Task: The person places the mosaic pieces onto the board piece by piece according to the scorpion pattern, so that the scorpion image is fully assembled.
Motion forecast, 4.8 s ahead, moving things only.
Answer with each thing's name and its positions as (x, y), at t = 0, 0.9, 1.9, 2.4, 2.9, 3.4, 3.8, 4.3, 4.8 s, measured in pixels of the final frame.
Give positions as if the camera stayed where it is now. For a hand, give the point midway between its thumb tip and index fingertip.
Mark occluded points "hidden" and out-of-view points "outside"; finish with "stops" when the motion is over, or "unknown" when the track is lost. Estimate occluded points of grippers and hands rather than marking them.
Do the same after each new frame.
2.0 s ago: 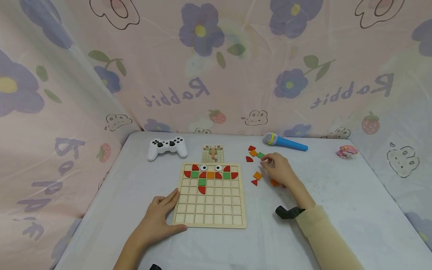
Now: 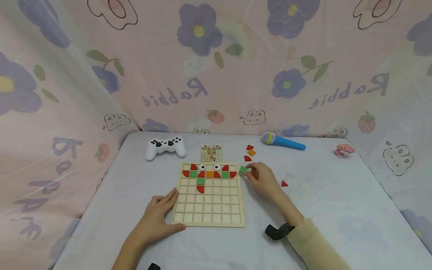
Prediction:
green square tile: (243, 170) (218, 182) stops
right hand: (248, 172) (221, 185) (220, 184) (234, 171) (254, 159) (248, 164) (245, 160) (242, 161) (242, 163)

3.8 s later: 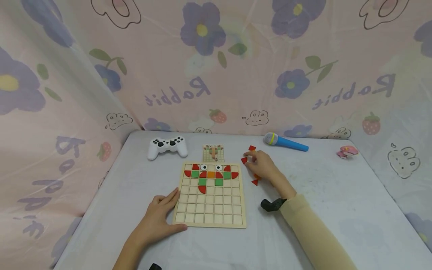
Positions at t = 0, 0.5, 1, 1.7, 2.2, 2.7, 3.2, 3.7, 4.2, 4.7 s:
red quarter-circle tile: (244, 160) (244, 160) (244, 162) (221, 189) stops
right hand: (247, 160) (244, 162) (244, 164) (221, 192) (219, 193) (220, 192) (216, 193) (221, 190) (246, 180) (275, 178)

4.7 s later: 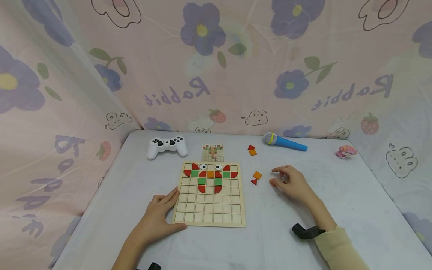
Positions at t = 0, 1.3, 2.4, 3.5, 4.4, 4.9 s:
orange square tile: hidden (262, 173) (210, 181) stops
right hand: (274, 178) (265, 174) (211, 183) (238, 173) (261, 177) (253, 175)

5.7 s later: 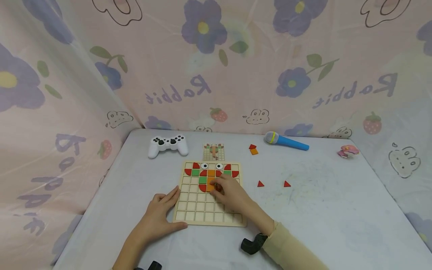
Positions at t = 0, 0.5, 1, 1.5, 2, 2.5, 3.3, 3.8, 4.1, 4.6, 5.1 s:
orange square tile: (254, 151) (254, 151) (254, 151) (254, 151) (254, 151) (254, 152) (247, 160) (221, 187) (210, 197) stops
right hand: (212, 190) (211, 190) (211, 190) (226, 176) (255, 156) (258, 153) (250, 162) (225, 190) (213, 201) stops

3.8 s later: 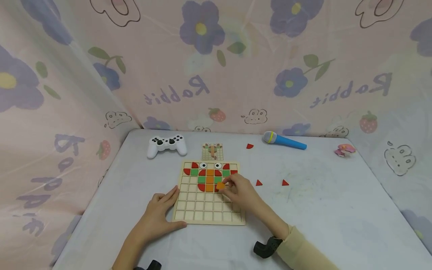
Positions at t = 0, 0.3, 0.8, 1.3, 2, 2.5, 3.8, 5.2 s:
orange square tile: (220, 186) (209, 196) stops
red quarter-circle tile: (250, 146) (250, 146) (250, 146) (250, 146) (250, 146) (250, 146) (242, 159) (209, 205)
right hand: (223, 189) (212, 200) (211, 200) (211, 199) (233, 168) (253, 146) (243, 162) (211, 210)

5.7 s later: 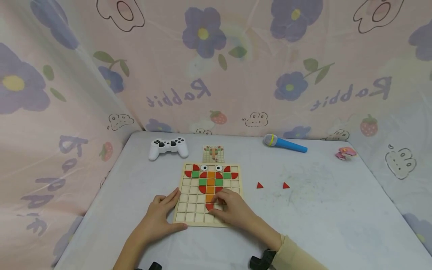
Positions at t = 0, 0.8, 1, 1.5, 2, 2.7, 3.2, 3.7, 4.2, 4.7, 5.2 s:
red triangle tile: (260, 185) (260, 185) (260, 185) (259, 185) (249, 189) (218, 208) stops
right hand: (212, 210) (264, 188) (263, 188) (261, 188) (251, 191) (219, 211) (221, 210) (219, 212) (221, 207) (257, 189) (287, 188)

